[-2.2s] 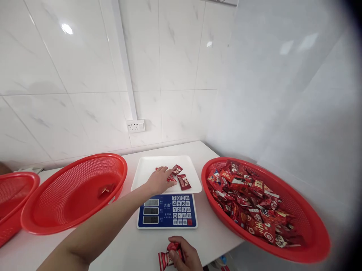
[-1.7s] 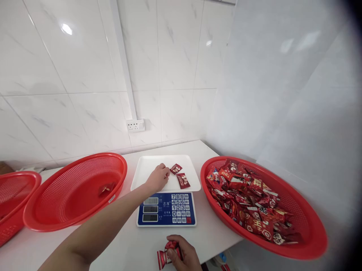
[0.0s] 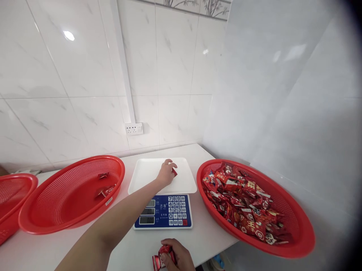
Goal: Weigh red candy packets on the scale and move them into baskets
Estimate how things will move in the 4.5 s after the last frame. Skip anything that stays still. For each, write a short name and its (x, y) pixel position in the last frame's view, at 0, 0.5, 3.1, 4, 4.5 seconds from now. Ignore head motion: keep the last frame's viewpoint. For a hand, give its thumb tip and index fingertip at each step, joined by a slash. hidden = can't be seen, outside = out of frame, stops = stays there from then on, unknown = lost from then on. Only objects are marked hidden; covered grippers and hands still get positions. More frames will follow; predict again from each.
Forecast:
red candy packet with yellow print: (162, 257) (162, 260) (170, 176) stops
pair of dark red candy packets: (173, 172) (115, 170) hidden hidden hidden
left hand: (175, 171)/(176, 167) (120, 165)/(120, 160) unknown
right hand: (161, 255)/(160, 244) (163, 254)/(160, 245) (215, 167)/(214, 164) (237, 178)/(239, 175) (244, 201)/(247, 195)

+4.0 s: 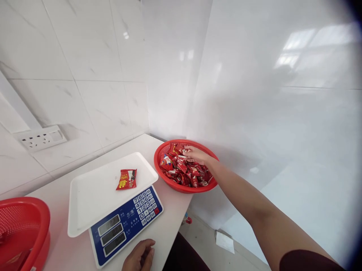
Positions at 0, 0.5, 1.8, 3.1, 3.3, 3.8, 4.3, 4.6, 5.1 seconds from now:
red candy packet with white oval logo: hidden hidden (190, 154) (122, 183) stops
right hand: (183, 153)/(184, 150) (191, 168)/(191, 162) (187, 146)/(186, 144) (138, 170)/(138, 163) (143, 175)/(140, 166) (144, 176)/(137, 165) (139, 170)/(139, 163) (140, 170)/(139, 164) (135, 172)/(132, 169)

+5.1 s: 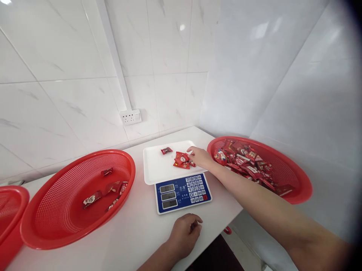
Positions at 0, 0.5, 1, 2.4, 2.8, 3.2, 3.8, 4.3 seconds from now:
small dark red candy packet: (166, 151) (164, 152) (167, 158) stops
right hand: (190, 155)/(187, 152) (161, 155)/(161, 150) (193, 160)/(189, 157) (261, 181)/(259, 181) (266, 177)/(262, 173) (256, 170)/(250, 160) (267, 167)/(261, 165) (254, 172)/(253, 166)

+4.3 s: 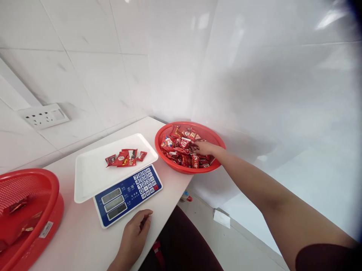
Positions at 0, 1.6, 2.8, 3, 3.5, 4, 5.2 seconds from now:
small bright red candy packet: hidden (199, 141) (111, 174) stops
left hand: (149, 217)/(152, 214) (150, 215)/(152, 213) (146, 221)/(153, 216) (147, 222)/(154, 216) (149, 222)/(155, 217) (149, 224)/(154, 218) (64, 237)/(62, 215)
right hand: (194, 152)/(194, 146) (195, 140)/(197, 142) (127, 166)/(123, 156) (150, 184)/(150, 180) (162, 196)/(163, 192) (164, 195)/(164, 193) (165, 210)/(161, 209)

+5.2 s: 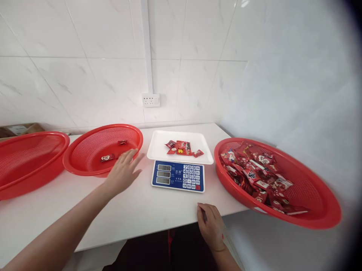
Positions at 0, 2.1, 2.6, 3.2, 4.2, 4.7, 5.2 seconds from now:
red plastic basket: (103, 149) (103, 149) (103, 149) (55, 139) (78, 145) stops
red plastic basket: (29, 162) (26, 197) (97, 206) (104, 151) stops
small dark red candy packet: (170, 144) (170, 144) (170, 144) (170, 144) (170, 144) (175, 145) (130, 135)
left hand: (140, 168)/(144, 156) (88, 164)/(84, 168) (110, 159)/(111, 144) (75, 157)/(72, 148) (123, 147)/(123, 138) (177, 151)/(179, 145) (137, 136)/(132, 139)

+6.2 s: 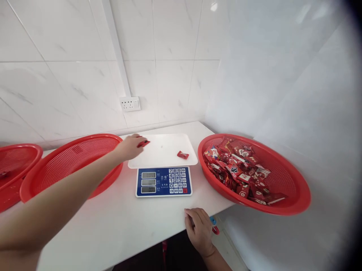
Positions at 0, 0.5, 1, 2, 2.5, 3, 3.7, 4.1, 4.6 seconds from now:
red candy packet with yellow print: (142, 143) (94, 176) stops
red candy packet with white oval logo: (145, 142) hidden hidden hidden hidden (105, 176) stops
small red and white candy packet: (183, 155) (183, 155) (175, 150) hidden hidden hidden hidden hidden hidden
red candy packet with black character: hidden hidden hidden hidden hidden (243, 151) (164, 145) stops
left hand: (142, 147)/(147, 142) (166, 156)/(168, 148) (172, 151)/(175, 151) (185, 238)/(192, 238) (181, 229)/(187, 233) stops
right hand: (189, 213)/(184, 211) (189, 214)/(185, 213) (190, 215)/(185, 213) (221, 200)/(215, 194) (227, 173)/(232, 158) (236, 155)/(235, 162) (184, 145)/(188, 134) (223, 167)/(224, 161) (246, 158)/(246, 162)

